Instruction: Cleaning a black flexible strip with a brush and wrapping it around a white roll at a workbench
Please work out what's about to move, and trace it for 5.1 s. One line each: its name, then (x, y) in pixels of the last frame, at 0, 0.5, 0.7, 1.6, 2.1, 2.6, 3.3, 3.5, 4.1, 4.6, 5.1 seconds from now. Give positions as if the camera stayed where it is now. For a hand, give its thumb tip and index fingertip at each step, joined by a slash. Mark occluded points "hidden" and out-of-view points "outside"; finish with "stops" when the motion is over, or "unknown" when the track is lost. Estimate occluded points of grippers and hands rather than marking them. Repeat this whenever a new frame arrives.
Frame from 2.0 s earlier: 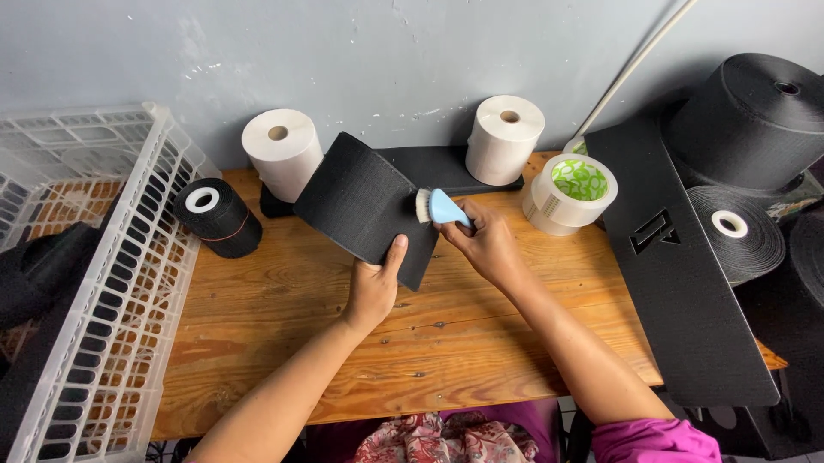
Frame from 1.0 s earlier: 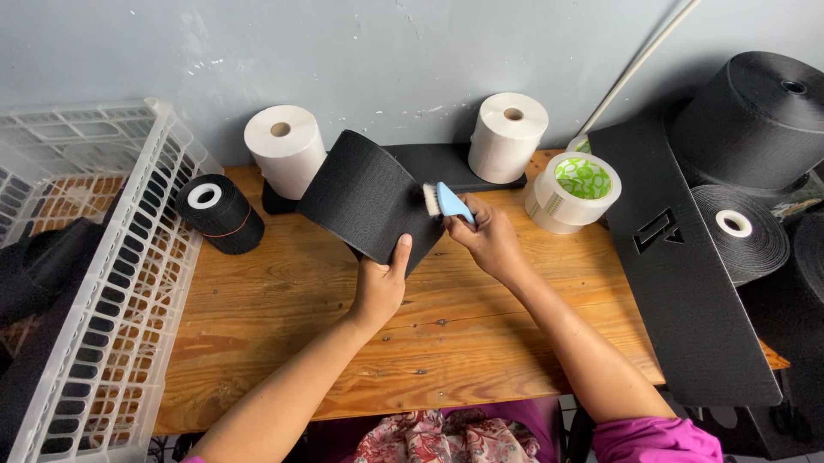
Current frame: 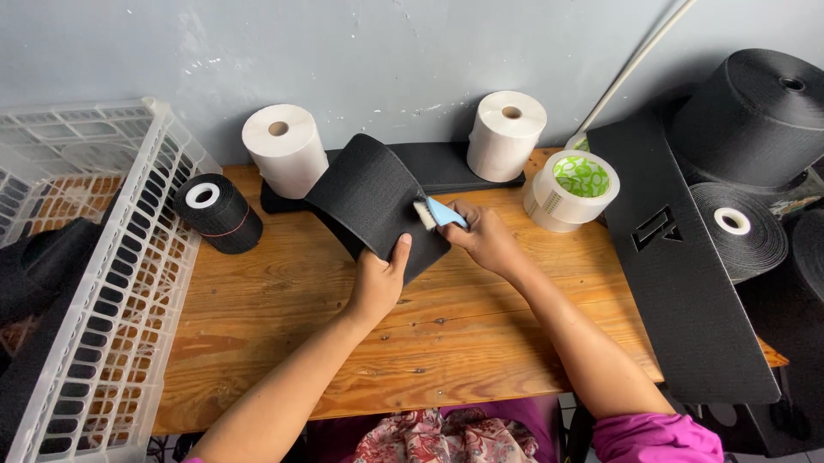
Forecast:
black flexible strip: (373, 201) (377, 201) (380, 202) (390, 209) (383, 206) (386, 206) (400, 217) stops
small light blue brush: (443, 215) (445, 209) (448, 207) (469, 189) (462, 195) (445, 210) (449, 205) (456, 198) (447, 210) (441, 213) (456, 196)
right hand: (443, 230)/(445, 228) (443, 225)/(451, 228) (445, 223)/(455, 228) (459, 202)/(476, 214) (451, 216)/(459, 210) (446, 219)/(457, 221) (448, 212)/(455, 217) (451, 205)/(457, 213) (448, 220)/(453, 211) (447, 224)/(448, 223) (457, 208)/(467, 219)

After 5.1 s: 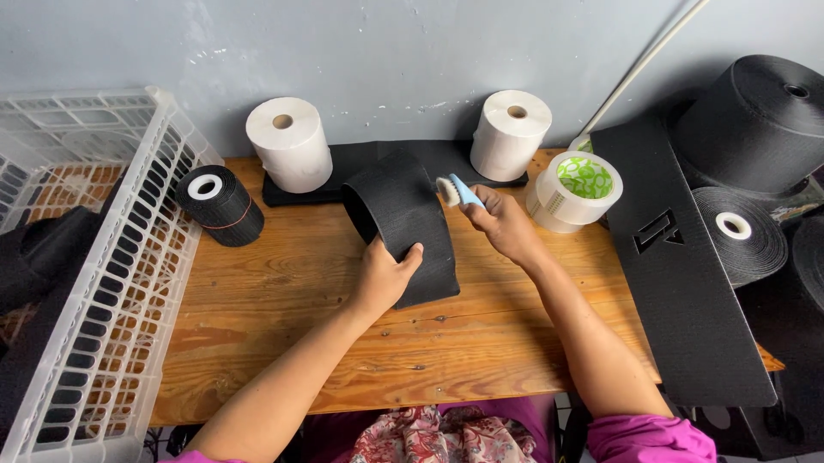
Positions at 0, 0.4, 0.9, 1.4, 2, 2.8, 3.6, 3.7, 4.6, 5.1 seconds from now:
black flexible strip: (403, 216) (400, 214) (403, 218) (410, 221) (390, 208) (382, 204) (400, 213) (400, 209) (389, 200) (393, 203)
small light blue brush: (461, 193) (453, 204) (447, 209) (454, 199) (456, 216) (462, 218) (464, 213) (463, 212) (405, 200) (408, 201)
left hand: (419, 243)/(410, 227) (420, 242)/(409, 225) (421, 246)/(410, 229) (423, 246)/(412, 229) (406, 232)/(394, 213) (401, 225)/(384, 206) (403, 225)/(377, 181) (407, 227)/(413, 213) (415, 225)/(418, 225) (421, 226)/(421, 226)
right hand: (461, 206)/(471, 216) (445, 218)/(456, 219) (450, 222)/(452, 222) (453, 211)/(462, 224) (454, 227)/(459, 232) (456, 226)/(465, 236) (465, 205)/(455, 221) (462, 205)/(450, 211) (451, 383)/(450, 373) (458, 303)/(447, 306)

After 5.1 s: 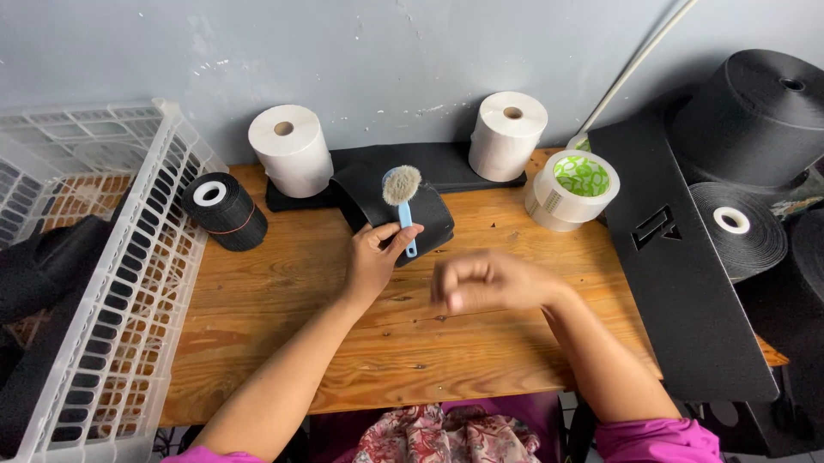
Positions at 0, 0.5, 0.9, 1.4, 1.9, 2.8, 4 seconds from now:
black flexible strip: (389, 206) (393, 197) (403, 208) (411, 215) (392, 207) (415, 201) (414, 198)
small light blue brush: (404, 203) (491, 195) (473, 175) (471, 179) (460, 191) (463, 202) (451, 208)
left hand: (416, 227)/(417, 228) (417, 233)/(421, 226) (415, 238)/(404, 195) (412, 236)/(397, 188) (424, 231)/(424, 227) (417, 227)/(421, 231) (409, 228)/(410, 227)
right hand: (452, 301)/(442, 305) (469, 202)/(461, 204) (449, 203)/(469, 200) (446, 207)/(472, 204) (427, 220)/(456, 214) (424, 230)/(449, 225) (425, 230)/(436, 226)

